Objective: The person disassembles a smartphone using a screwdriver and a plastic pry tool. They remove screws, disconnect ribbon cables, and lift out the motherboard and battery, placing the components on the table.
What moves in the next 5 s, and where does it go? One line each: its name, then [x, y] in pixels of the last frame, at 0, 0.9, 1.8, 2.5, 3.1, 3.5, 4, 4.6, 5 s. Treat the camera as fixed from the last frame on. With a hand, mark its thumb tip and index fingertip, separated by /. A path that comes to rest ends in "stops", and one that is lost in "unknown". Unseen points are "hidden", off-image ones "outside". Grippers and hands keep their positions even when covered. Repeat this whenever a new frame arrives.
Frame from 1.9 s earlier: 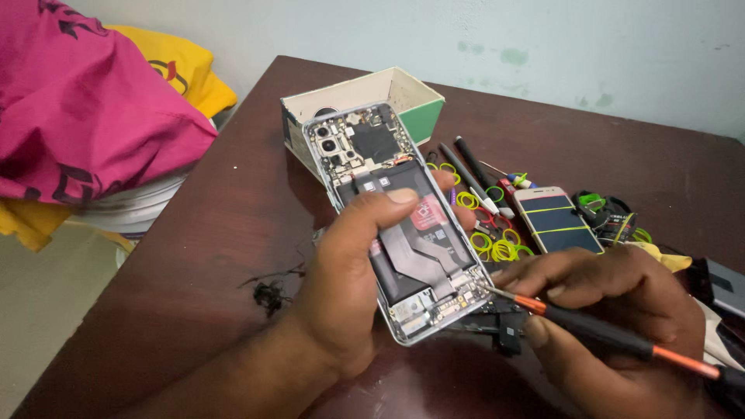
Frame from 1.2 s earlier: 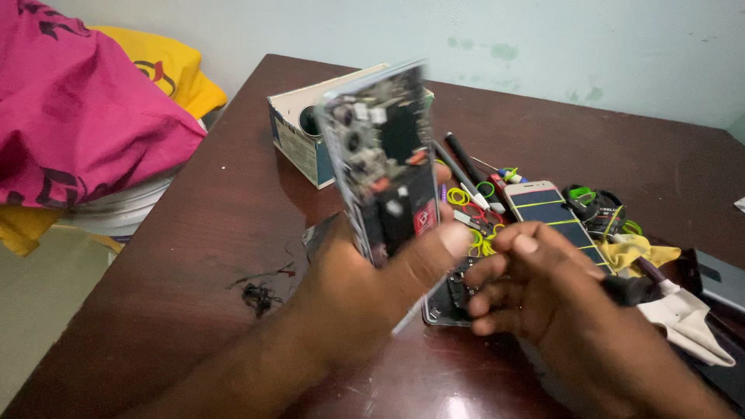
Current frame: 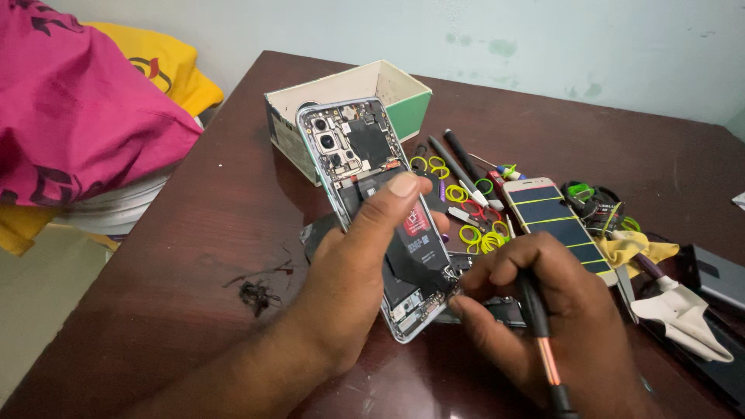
opened smartphone with exposed battery: [380, 219] [381, 226] [404, 242] [400, 228] [370, 191] [378, 199] [377, 202] [366, 200] [357, 197]
black and orange screwdriver: [537, 314] [513, 327] [590, 269] [616, 250] [597, 280] [567, 285] [546, 282] [552, 265] [555, 253]
black zigzag ribbon cable: hidden hidden hidden [503, 312] [400, 344] stops
left hand: [402, 180]/[438, 211] [412, 195]/[437, 225] [426, 238]/[453, 220] [422, 204]/[445, 218] [337, 133]/[425, 166] [351, 142]/[434, 174] [346, 140]/[433, 172] [353, 153]/[412, 159] [414, 197]/[396, 153]
right hand: [460, 312]/[497, 285] [453, 329]/[481, 296] [524, 253]/[540, 239] [560, 252]/[557, 225] [559, 236]/[528, 233] [558, 256]/[533, 271] [504, 295]/[515, 273] [516, 260]/[522, 260] [527, 238]/[528, 246]

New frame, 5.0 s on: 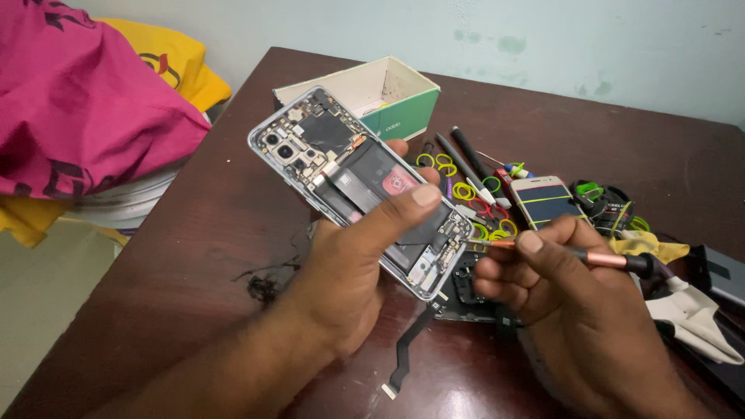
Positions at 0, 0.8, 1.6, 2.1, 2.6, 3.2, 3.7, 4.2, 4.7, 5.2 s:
opened smartphone with exposed battery: [363, 192] [366, 196] [365, 190] [368, 194] [374, 195] [375, 189] [382, 197] [409, 212] [417, 213] [400, 210]
black and orange screwdriver: [565, 253] [562, 248] [567, 252] [562, 252] [561, 254] [530, 288] [534, 292] [554, 275] [543, 277] [536, 288]
left hand: [422, 193]/[404, 148] [441, 218]/[411, 155] [438, 215]/[409, 151] [433, 208]/[408, 155] [435, 210]/[415, 154] [430, 213]/[417, 155] [438, 224]/[429, 165] [486, 256]/[473, 186] [493, 259]/[484, 193] [475, 249]/[462, 185]
right hand: [536, 237]/[537, 245] [545, 231]/[536, 240] [534, 236]/[533, 238] [532, 237]/[526, 240] [538, 237]/[534, 244] [483, 262]/[486, 229] [474, 264]/[472, 249] [491, 271]/[486, 283] [480, 260]/[470, 270] [479, 271]/[464, 271]

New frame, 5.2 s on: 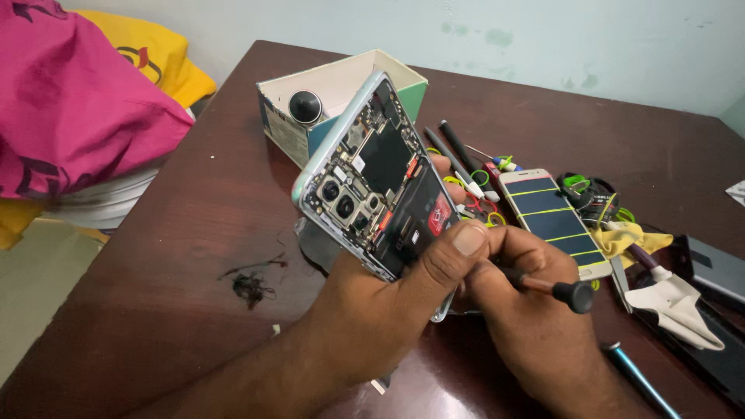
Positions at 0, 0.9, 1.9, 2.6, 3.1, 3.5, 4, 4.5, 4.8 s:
opened smartphone with exposed battery: [389, 203] [401, 206] [362, 189] [370, 195] [369, 196] [373, 198] [376, 201] [373, 195] [374, 195]
black and orange screwdriver: [524, 279] [538, 279] [535, 287] [531, 294] [521, 303] stops
left hand: [464, 240]/[451, 177] [486, 247]/[479, 199] [409, 178]/[411, 154] [417, 189]/[423, 163] [410, 184]/[417, 161] [416, 188]/[424, 169] [426, 193]/[429, 170] stops
right hand: [468, 263]/[453, 264] [472, 261]/[457, 265] [478, 270]/[470, 245] [471, 280]/[462, 253] [467, 288]/[457, 250] [464, 294]/[465, 274] [460, 290]/[462, 281] [456, 291]/[461, 281] [454, 290]/[460, 288]

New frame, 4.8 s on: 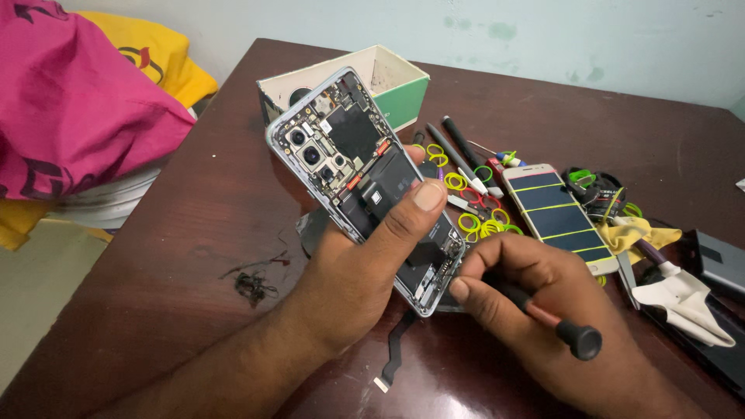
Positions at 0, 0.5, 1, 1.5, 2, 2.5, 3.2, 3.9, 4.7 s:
opened smartphone with exposed battery: [372, 194] [377, 198] [411, 225] [409, 224] [408, 230] [414, 238] [414, 240] [409, 238] [392, 218]
black and orange screwdriver: [526, 301] [533, 298] [617, 216] [592, 232] [588, 238] [588, 247] [588, 247] [577, 244] [588, 230]
left hand: [425, 191]/[425, 164] [415, 182]/[432, 163] [357, 157]/[460, 172] [342, 155]/[449, 173] [344, 150]/[446, 168] [353, 152]/[450, 176] [359, 156]/[463, 200] [362, 156]/[455, 186] [333, 139]/[454, 161]
right hand: [457, 290]/[464, 287] [465, 292]/[468, 293] [579, 203]/[570, 170] [583, 233]/[550, 212] [578, 248]/[549, 230] [584, 279]/[545, 237] [581, 272]/[551, 241] [571, 267]/[549, 242] [574, 231]/[555, 217]

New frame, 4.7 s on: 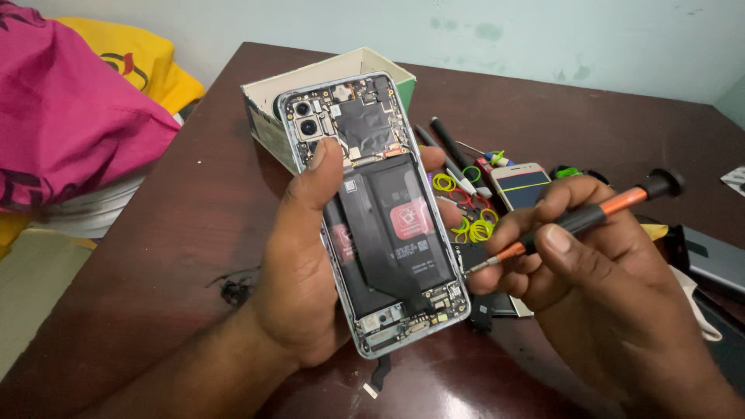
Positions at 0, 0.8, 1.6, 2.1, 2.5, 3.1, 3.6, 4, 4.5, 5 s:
opened smartphone with exposed battery: [375, 216] [359, 206] [356, 204] [349, 202] [353, 201] [350, 198] [352, 201] [354, 204] [369, 210] [370, 211]
black and orange screwdriver: [570, 225] [569, 259] [563, 233] [568, 239] [554, 231] [570, 239] [558, 235] [551, 234] [535, 240] [538, 244]
left hand: [313, 139]/[437, 159] [342, 161]/[409, 148] [329, 151]/[413, 141] [320, 148]/[396, 137] [325, 156]/[406, 139] [358, 168]/[409, 131] [358, 179]/[409, 139] [354, 171]/[416, 138] [345, 172]/[429, 146] [349, 175]/[430, 155]
right hand: [557, 226]/[538, 212] [508, 270]/[529, 248] [517, 234]/[519, 222] [521, 245]/[512, 229] [528, 231]/[508, 231] [526, 253]/[520, 234] [529, 241]/[509, 237] [531, 240]/[511, 236] [531, 242]/[508, 242] [528, 251]/[510, 248]

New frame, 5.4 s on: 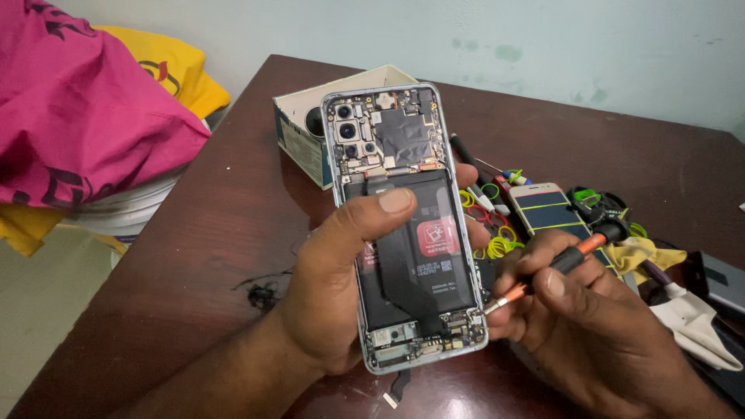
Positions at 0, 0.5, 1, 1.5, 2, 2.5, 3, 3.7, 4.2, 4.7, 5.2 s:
opened smartphone with exposed battery: [405, 228] [407, 230] [374, 208] [377, 210] [403, 234] [457, 291] [437, 392] [377, 279] [410, 352] [467, 401] [460, 393]
black and orange screwdriver: [556, 267] [563, 256] [541, 289] [489, 402] [493, 413] [493, 413] [493, 413] [493, 413] [579, 284] [540, 279] [536, 283]
left hand: [391, 195]/[464, 175] [399, 196]/[462, 179] [356, 158]/[420, 151] [362, 163]/[416, 158] [406, 188]/[440, 193] [471, 340]/[494, 133] [426, 414]/[454, 335] [380, 349]/[417, 226] [415, 391]/[462, 301] [460, 411]/[502, 378] [463, 418]/[493, 366]
right hand: [545, 272]/[528, 271] [556, 252]/[536, 254] [507, 292]/[511, 287] outside/[504, 414] [492, 349]/[460, 270] [534, 310]/[481, 300] [518, 379]/[491, 390] [507, 417]/[474, 387] [558, 293]/[562, 286] [544, 256]/[557, 250] [604, 228]/[621, 204]

